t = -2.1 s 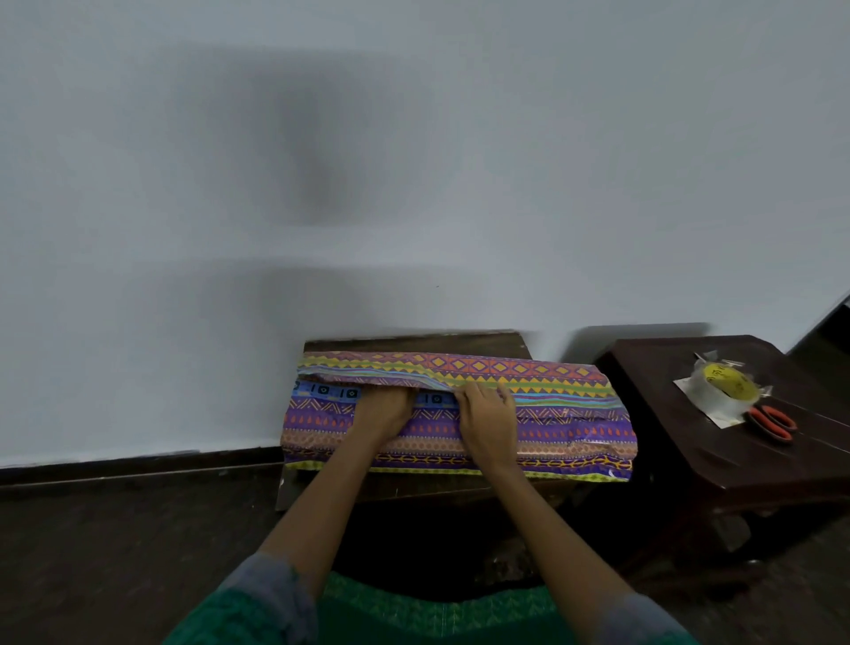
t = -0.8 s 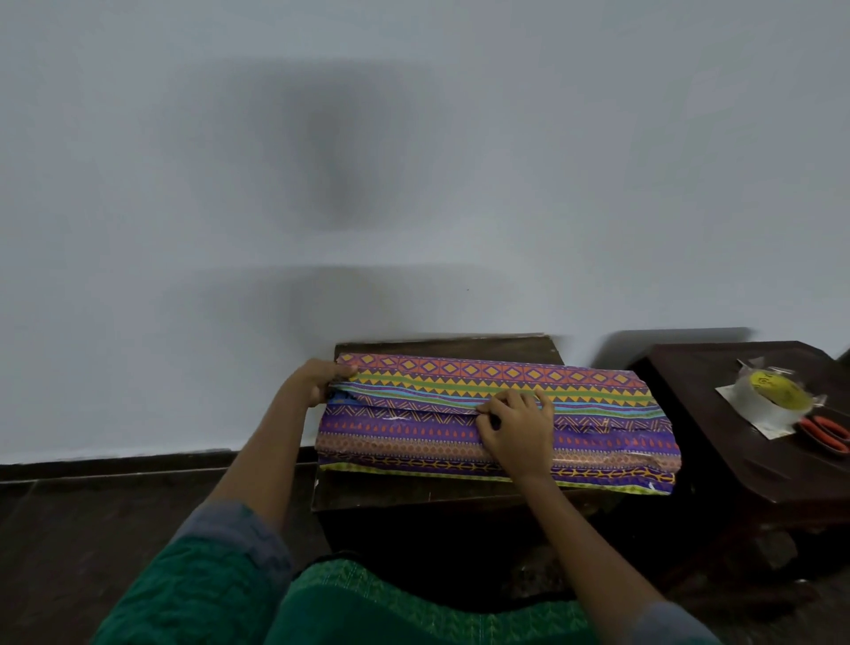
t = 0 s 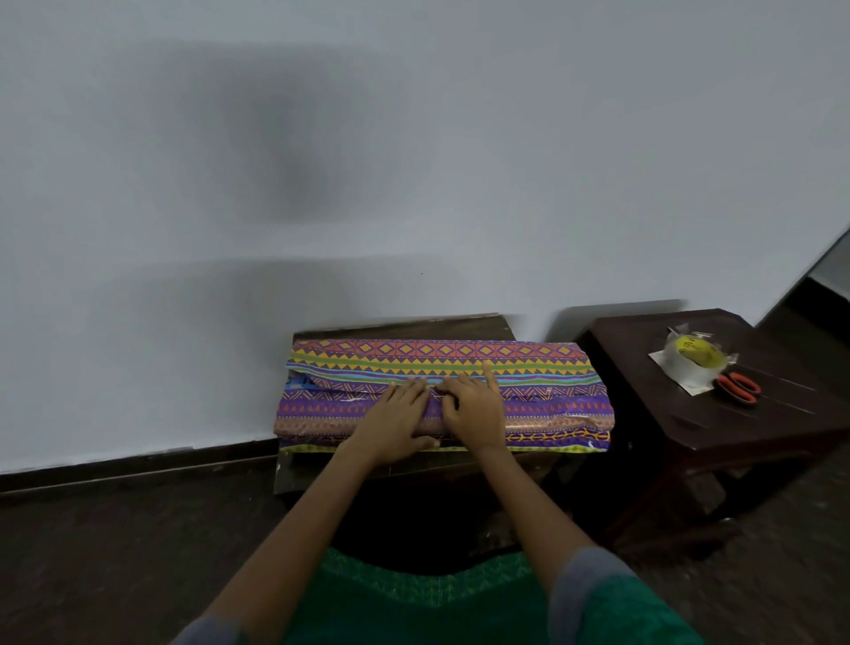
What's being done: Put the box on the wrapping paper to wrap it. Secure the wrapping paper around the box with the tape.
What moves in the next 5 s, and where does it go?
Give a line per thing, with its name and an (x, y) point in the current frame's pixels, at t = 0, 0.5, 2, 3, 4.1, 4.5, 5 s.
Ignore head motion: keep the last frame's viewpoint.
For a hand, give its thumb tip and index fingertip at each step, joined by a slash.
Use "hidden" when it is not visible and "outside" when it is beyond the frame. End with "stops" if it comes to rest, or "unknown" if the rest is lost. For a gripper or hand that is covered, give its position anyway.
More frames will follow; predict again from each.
box in colorful patterned wrapping paper: (444, 395) (445, 391) (455, 374) (468, 351) (458, 369) stops
roll of clear tape with yellow core: (695, 358) (695, 358) (695, 358) (688, 357) (465, 442) stops
left hand: (437, 436)/(428, 381) (455, 409)/(449, 374) (477, 383)/(474, 355) (496, 363)/(487, 331) (465, 409)/(457, 352) (452, 420)/(460, 352) (453, 421)/(460, 352)
right hand: (449, 389)/(442, 391) (463, 387)/(461, 374) (509, 373)/(509, 369) (698, 359)/(692, 356) (466, 468)/(455, 463) (532, 409)/(526, 417) (503, 437)/(500, 440)

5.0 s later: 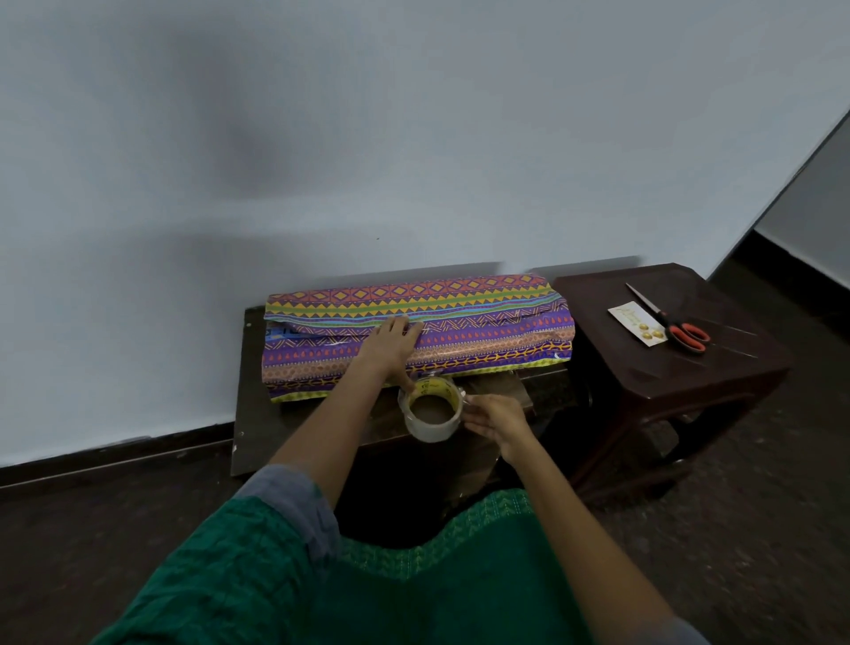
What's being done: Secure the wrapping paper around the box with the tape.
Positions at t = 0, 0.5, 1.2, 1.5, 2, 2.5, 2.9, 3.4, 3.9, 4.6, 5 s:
strip of clear tape: (465, 399) (508, 406) (407, 314) (410, 313) (395, 306) (396, 309) (397, 311) (392, 316) (401, 326) (407, 311) (405, 316)
left hand: (416, 387)/(419, 317) (411, 383)/(419, 316) (398, 302)/(407, 315) (403, 313)/(405, 315) (392, 307)/(393, 310) (396, 312)/(395, 316) (395, 310)/(394, 317) (393, 320)/(388, 316) (398, 328)/(392, 323) (409, 299)/(403, 318) (396, 313)/(401, 322)
right hand: (467, 400)/(463, 403) (516, 405)/(509, 406) (421, 312)/(416, 313) (420, 314)/(415, 315) (433, 307)/(427, 312) (466, 385)/(464, 391) (453, 379)/(446, 392) (445, 307)/(438, 324) (405, 322)/(405, 333) (406, 312)/(408, 324) (412, 315)/(411, 328)

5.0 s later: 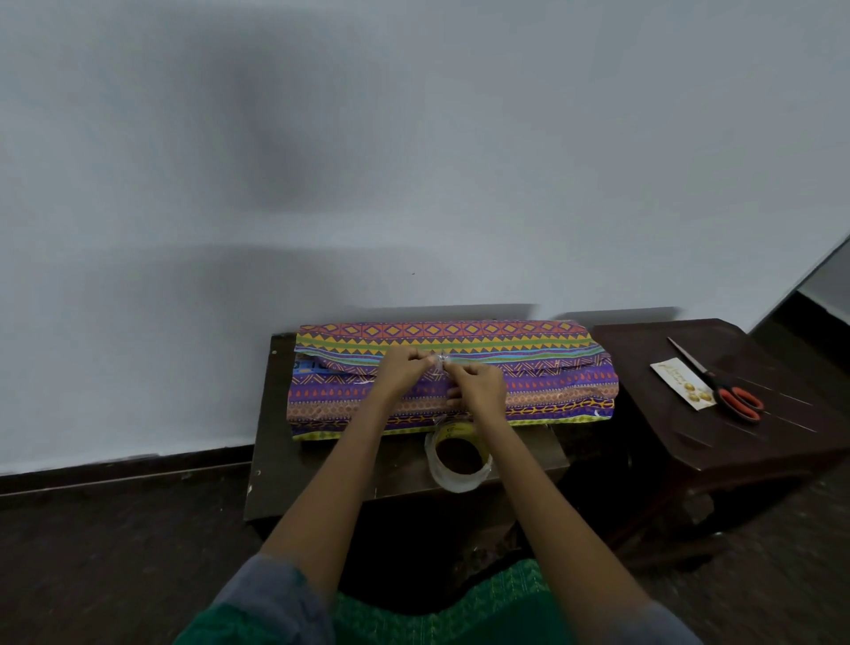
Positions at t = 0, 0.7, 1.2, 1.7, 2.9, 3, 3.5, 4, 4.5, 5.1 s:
strip of clear tape: (441, 360) (464, 365) (455, 374) (452, 376) (462, 375) (465, 377) (459, 373) stops
strip of clear tape: hidden hidden hidden hidden hidden hidden hidden (488, 438) (492, 440) (517, 430)
left hand: (432, 356)/(436, 366) (444, 387)/(444, 362) (447, 390)/(447, 364) (448, 397)/(437, 356) (460, 386)/(449, 362) (462, 387)/(446, 362) (496, 468)/(487, 468) (480, 468)/(474, 474) (479, 469)/(474, 472) (487, 469)/(484, 460)
right hand: (449, 360)/(446, 373) (471, 358)/(477, 380) (456, 368)/(472, 379) (450, 366)/(483, 380) (474, 361)/(492, 367) (480, 361)/(491, 368) (496, 437)/(488, 443) (489, 438)/(481, 439) (494, 433)/(488, 441) (525, 423)/(519, 428)

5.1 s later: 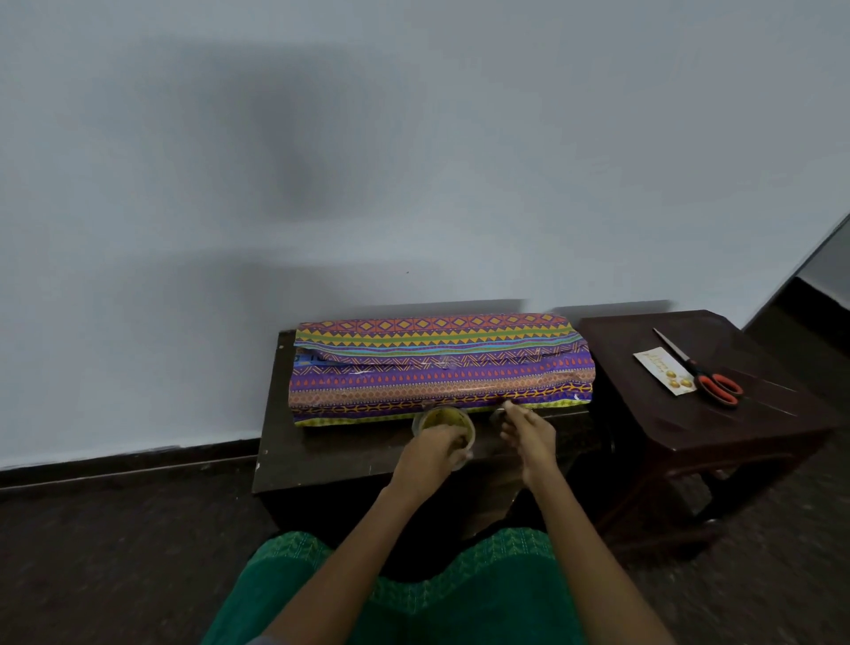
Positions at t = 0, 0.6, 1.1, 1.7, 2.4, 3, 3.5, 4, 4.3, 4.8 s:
roll of clear tape with yellow core: (444, 435) (410, 430) stops
strip of clear tape: (499, 412) (344, 374) (286, 340) (272, 327) (271, 347) (265, 346) (289, 353) (285, 351) (291, 351) (326, 361)
left hand: (469, 445)/(467, 439) (403, 382)/(406, 387) (361, 365)/(372, 369) (358, 350)/(358, 337) (365, 386)/(353, 357) (367, 386)/(347, 344) (367, 388)/(352, 350) (367, 385)/(368, 358) (364, 385)/(361, 363) (363, 387)/(358, 368)
right hand: (506, 406)/(501, 410) (412, 392)/(399, 389) (379, 362)/(381, 376) (368, 349)/(370, 360) (364, 359)/(374, 370) (361, 357)/(378, 375) (355, 364)/(380, 357) (377, 361)/(387, 354) (385, 362)/(389, 355) (393, 361)/(394, 350)

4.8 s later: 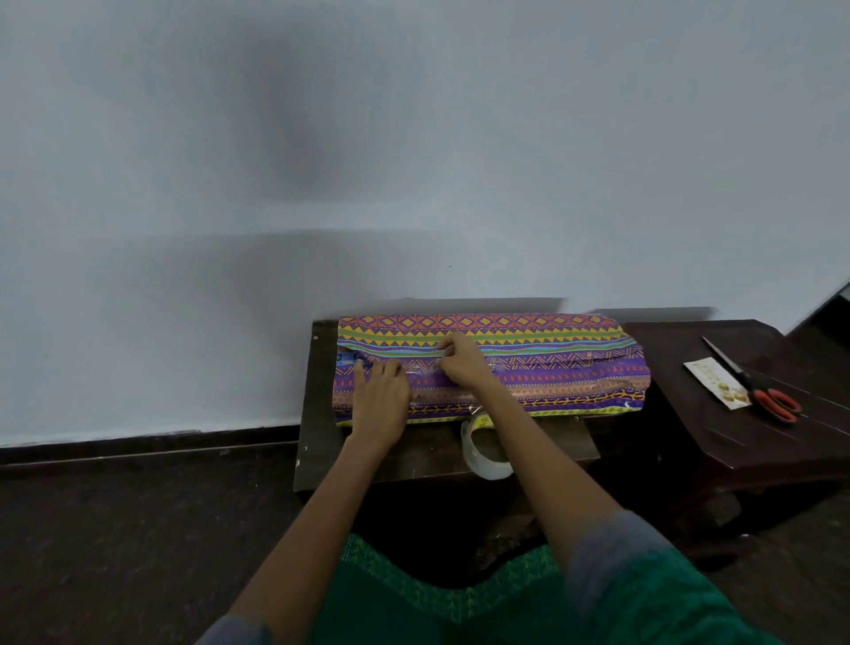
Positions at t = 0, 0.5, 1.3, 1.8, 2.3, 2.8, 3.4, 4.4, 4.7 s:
box in colorful patterned wrapping paper: (489, 367) (496, 371) (446, 374) (411, 368) (418, 364) (416, 365) (416, 355) (420, 355) (424, 352)
roll of clear tape with yellow core: (491, 444) (491, 444) (491, 444) (491, 444) (491, 444) (470, 449) (660, 390) (725, 398) (725, 398)
left hand: (410, 387)/(404, 366) (495, 390)/(491, 359) (457, 382)/(447, 369) (464, 378)/(443, 348) (475, 385)/(480, 339) (467, 388)/(481, 337) (488, 387)/(496, 338) (594, 391)/(599, 360) (513, 391)/(493, 332)
right hand: (439, 361)/(440, 349) (497, 374)/(494, 358) (509, 379)/(516, 357) (552, 397)/(564, 383) (503, 399)/(509, 406) (473, 435)/(472, 423) (669, 380)/(673, 385) (652, 392)/(650, 369) (553, 395)/(565, 374)

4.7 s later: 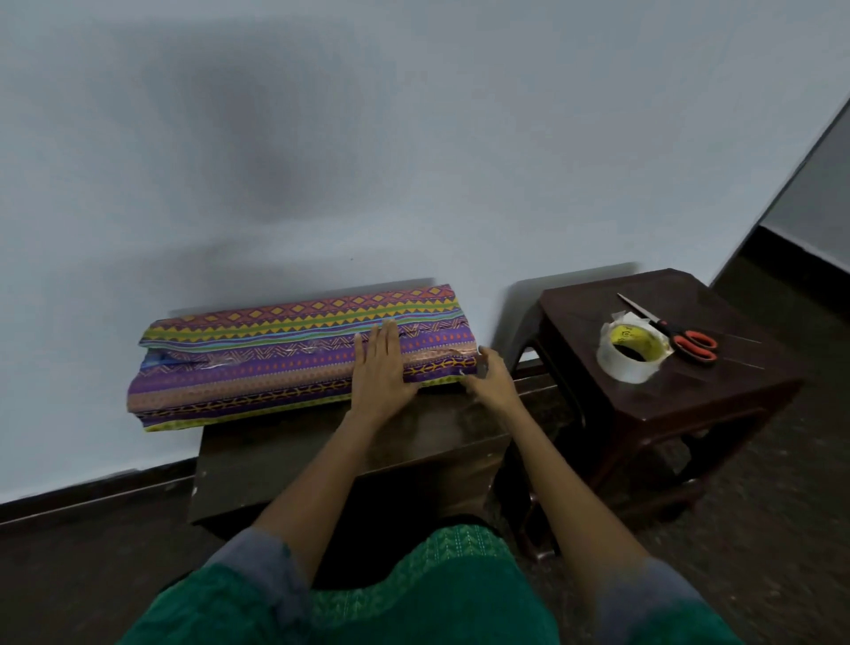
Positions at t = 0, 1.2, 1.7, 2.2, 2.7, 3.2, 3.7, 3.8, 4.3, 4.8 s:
box in colorful patterned wrapping paper: (308, 354) (299, 356) (300, 352) (298, 349) (298, 353) (293, 354) (293, 351) (294, 351) (293, 351) (290, 386)
left hand: (421, 378)/(391, 321) (389, 401)/(383, 357) (389, 409)/(378, 362) (395, 386)/(389, 347) (360, 353)/(360, 326) (371, 366)/(376, 336) (384, 368)/(399, 354) (387, 368)/(399, 357) (395, 373)/(405, 351) (360, 409)/(367, 373)
right hand: (461, 375)/(475, 352) (421, 431)/(411, 414) (418, 437)/(432, 427) (392, 377)/(377, 394) (394, 377)/(391, 390) (426, 369)/(425, 374) (397, 361)/(394, 380) (397, 368)/(401, 373) (468, 377)/(457, 376) (395, 336)/(397, 331)

